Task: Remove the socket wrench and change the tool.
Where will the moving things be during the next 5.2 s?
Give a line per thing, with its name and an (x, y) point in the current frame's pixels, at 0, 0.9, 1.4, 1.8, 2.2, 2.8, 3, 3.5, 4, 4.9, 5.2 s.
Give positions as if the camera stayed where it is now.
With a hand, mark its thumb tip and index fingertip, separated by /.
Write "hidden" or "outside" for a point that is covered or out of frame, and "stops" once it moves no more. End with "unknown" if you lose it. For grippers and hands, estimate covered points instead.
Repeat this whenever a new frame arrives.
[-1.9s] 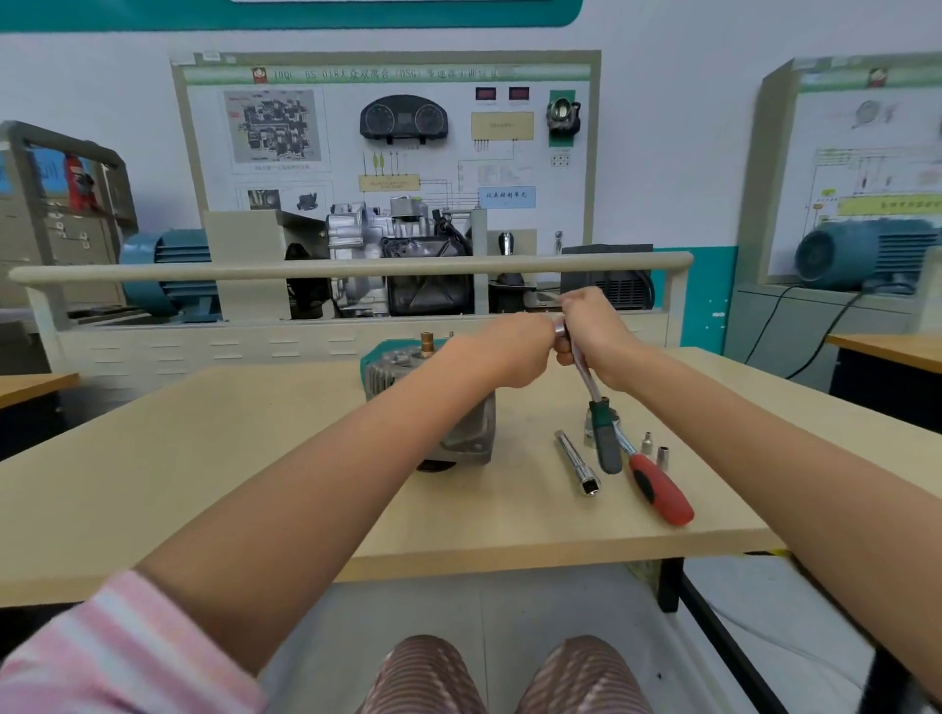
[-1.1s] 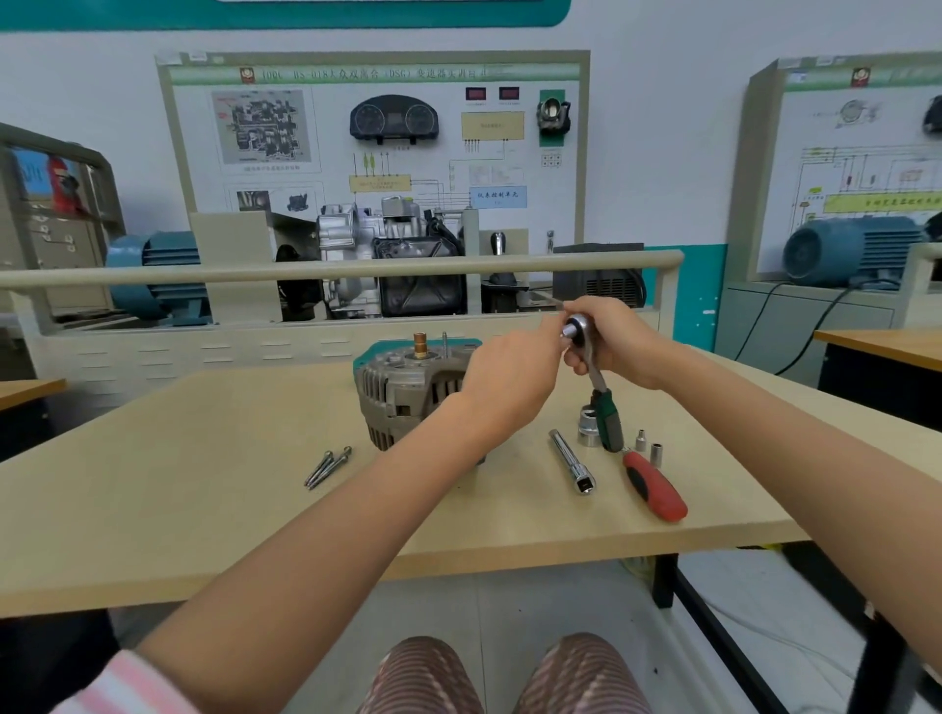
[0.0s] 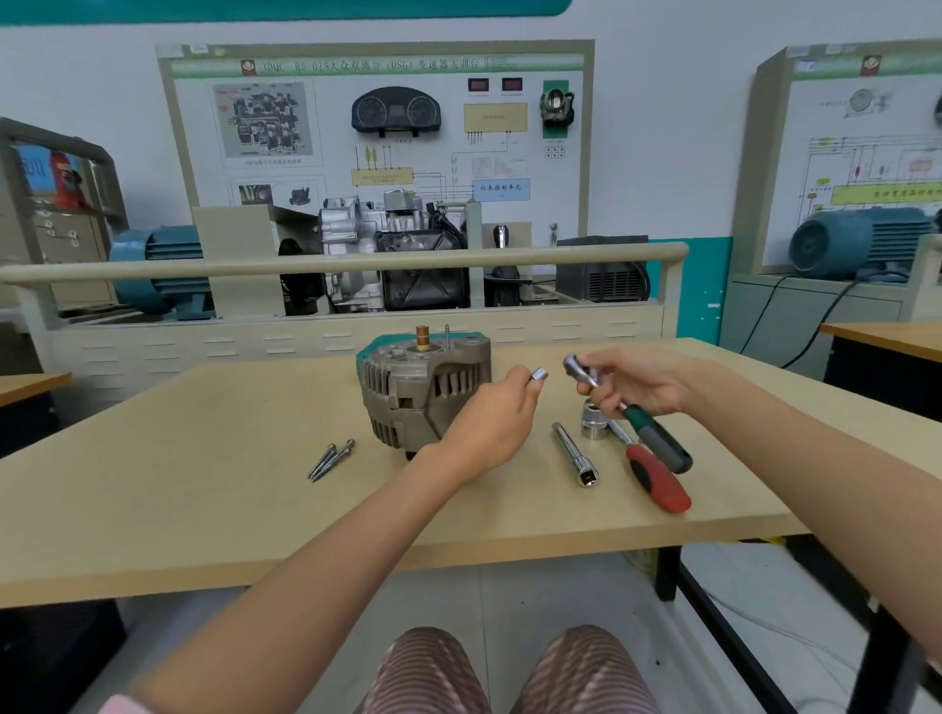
green-handled ratchet wrench: (630, 414) (583, 422) (617, 457) stops
small chrome socket: (539, 375) (545, 416) (548, 435) (555, 420) (558, 420) (564, 419) (576, 413) hidden hidden (600, 438) (600, 438)
long chrome extension bar: (574, 453) (574, 453) (574, 453) (574, 453) (574, 453) (574, 453) (574, 453) (574, 453) (576, 457) (543, 425) (541, 414)
left hand: (541, 376)/(528, 399) (549, 439)/(535, 456) (551, 431)/(550, 453) (564, 411)/(558, 420) (548, 422)/(557, 417) (567, 429)/(558, 396) (573, 417)/(568, 387) (553, 417)/(543, 422) (577, 435)/(550, 461) (550, 418)/(539, 443) (552, 407)/(543, 435)
right hand: (573, 363)/(573, 375) (578, 420)/(581, 423) (573, 402)/(584, 421) (563, 411)/(566, 422) (626, 429)/(628, 436) (592, 412)/(608, 424) (570, 407)/(581, 429) (596, 420)/(601, 417) (592, 425)/(601, 418) (631, 382)/(631, 389) (594, 382)/(610, 384)

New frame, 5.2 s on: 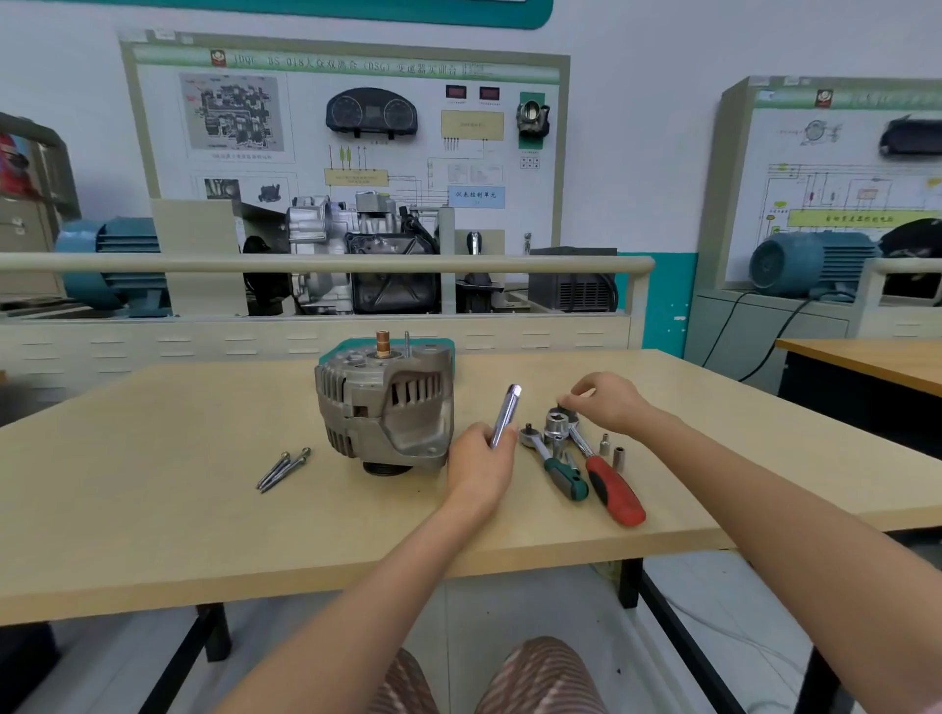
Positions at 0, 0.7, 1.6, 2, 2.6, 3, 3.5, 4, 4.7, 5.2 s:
long chrome extension bar: (500, 424) (503, 427) (457, 404) (441, 416) (442, 448) (450, 445) (448, 437) (431, 442) (450, 457) (498, 398)
large chrome socket: (556, 425) (550, 417) (527, 424) (505, 428) (498, 433) (498, 428) (490, 428) (473, 432) (500, 465) (488, 466)
left hand: (512, 417)/(503, 446) (511, 422)/(502, 449) (463, 403)/(458, 434) (448, 418)/(436, 450) (454, 444)/(442, 455) (462, 444)/(441, 464) (459, 436)/(436, 463) (453, 438)/(431, 459) (425, 456)/(400, 425) (350, 361)/(315, 355)
right hand: (556, 392)/(573, 395) (536, 396)/(562, 405) (511, 413)/(516, 415) (485, 414)/(469, 424) (475, 415)/(481, 421) (483, 409)/(501, 410) (475, 402)/(498, 407) (459, 405)/(481, 414) (444, 465)/(461, 475) (465, 397)/(471, 433)

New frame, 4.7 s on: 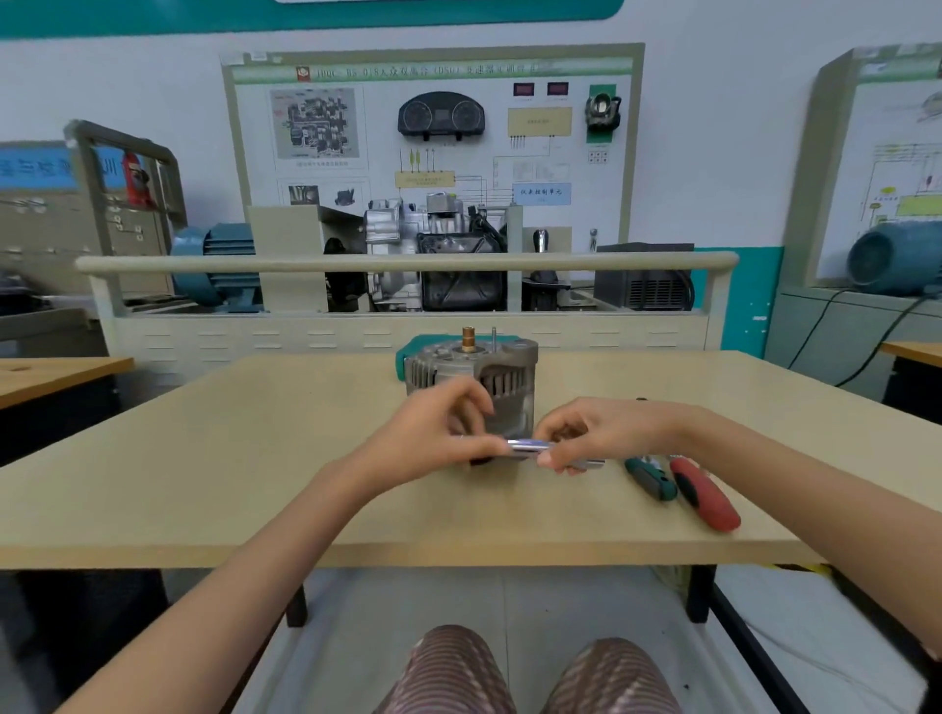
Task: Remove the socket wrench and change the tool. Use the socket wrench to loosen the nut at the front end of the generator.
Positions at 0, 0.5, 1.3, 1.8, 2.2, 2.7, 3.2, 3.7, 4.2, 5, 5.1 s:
long chrome extension bar: (542, 449) (587, 394) (556, 399) (549, 403) (560, 397) (563, 408) (556, 393) (542, 380) (494, 378) (503, 462) (499, 460)
large chrome socket: (592, 459) (577, 461) (535, 460) (544, 455) (559, 442) (566, 456) (549, 448) (547, 423) (527, 418) (489, 408) (487, 407)
left hand: (516, 446)/(491, 416) (439, 354)/(404, 348) (406, 354)/(424, 362) (480, 387)/(425, 353) (486, 350)/(436, 360) (464, 348)/(443, 353) (455, 339)/(457, 350) (456, 350)/(445, 365) (478, 388)/(500, 432) (504, 426)/(519, 441) (504, 423)/(514, 439)
right hand: (532, 456)/(546, 467) (550, 392)/(557, 427) (532, 383)/(524, 388) (533, 362)/(513, 406) (538, 350)/(523, 405) (528, 367)/(524, 415) (519, 360)/(525, 396) (533, 362)/(527, 381) (498, 399)/(488, 377) (518, 405)/(500, 408) (506, 400)/(490, 425)

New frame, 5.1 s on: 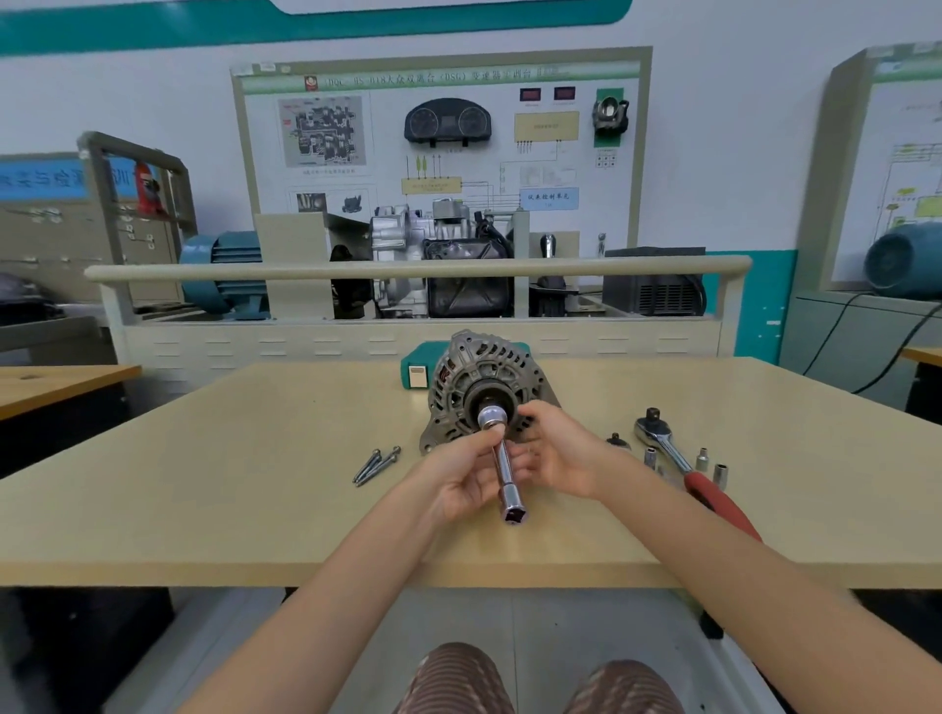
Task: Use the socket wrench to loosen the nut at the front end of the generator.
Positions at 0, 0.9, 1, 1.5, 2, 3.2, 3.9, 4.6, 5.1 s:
long chrome extension bar: (505, 474) (505, 448) (504, 448) (508, 452) (508, 449) (509, 446) (505, 445) stops
left hand: (509, 435)/(520, 452) (483, 385)/(516, 416) (484, 384)/(525, 410) (488, 375)/(523, 410) (517, 417)/(520, 442) (505, 412)/(533, 414) (497, 412)/(534, 416) (495, 410)/(531, 404) (498, 416)/(521, 403)
right hand: (512, 411)/(495, 437) (494, 434)/(461, 431) (492, 435)/(463, 429) (483, 437)/(488, 448) (512, 363)/(521, 423) (495, 384)/(469, 407) stops

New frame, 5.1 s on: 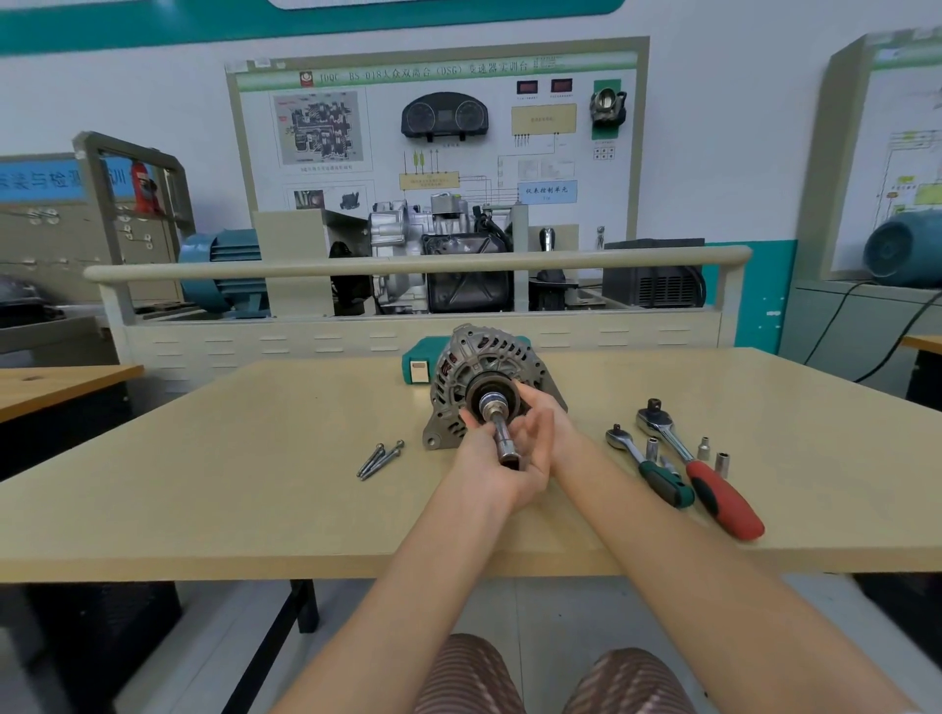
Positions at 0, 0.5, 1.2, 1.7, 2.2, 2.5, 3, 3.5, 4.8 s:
left hand: (500, 409)/(523, 395) (513, 407)/(490, 397) (505, 404)/(485, 397) (510, 395)/(487, 390) (495, 400)/(489, 393) stops

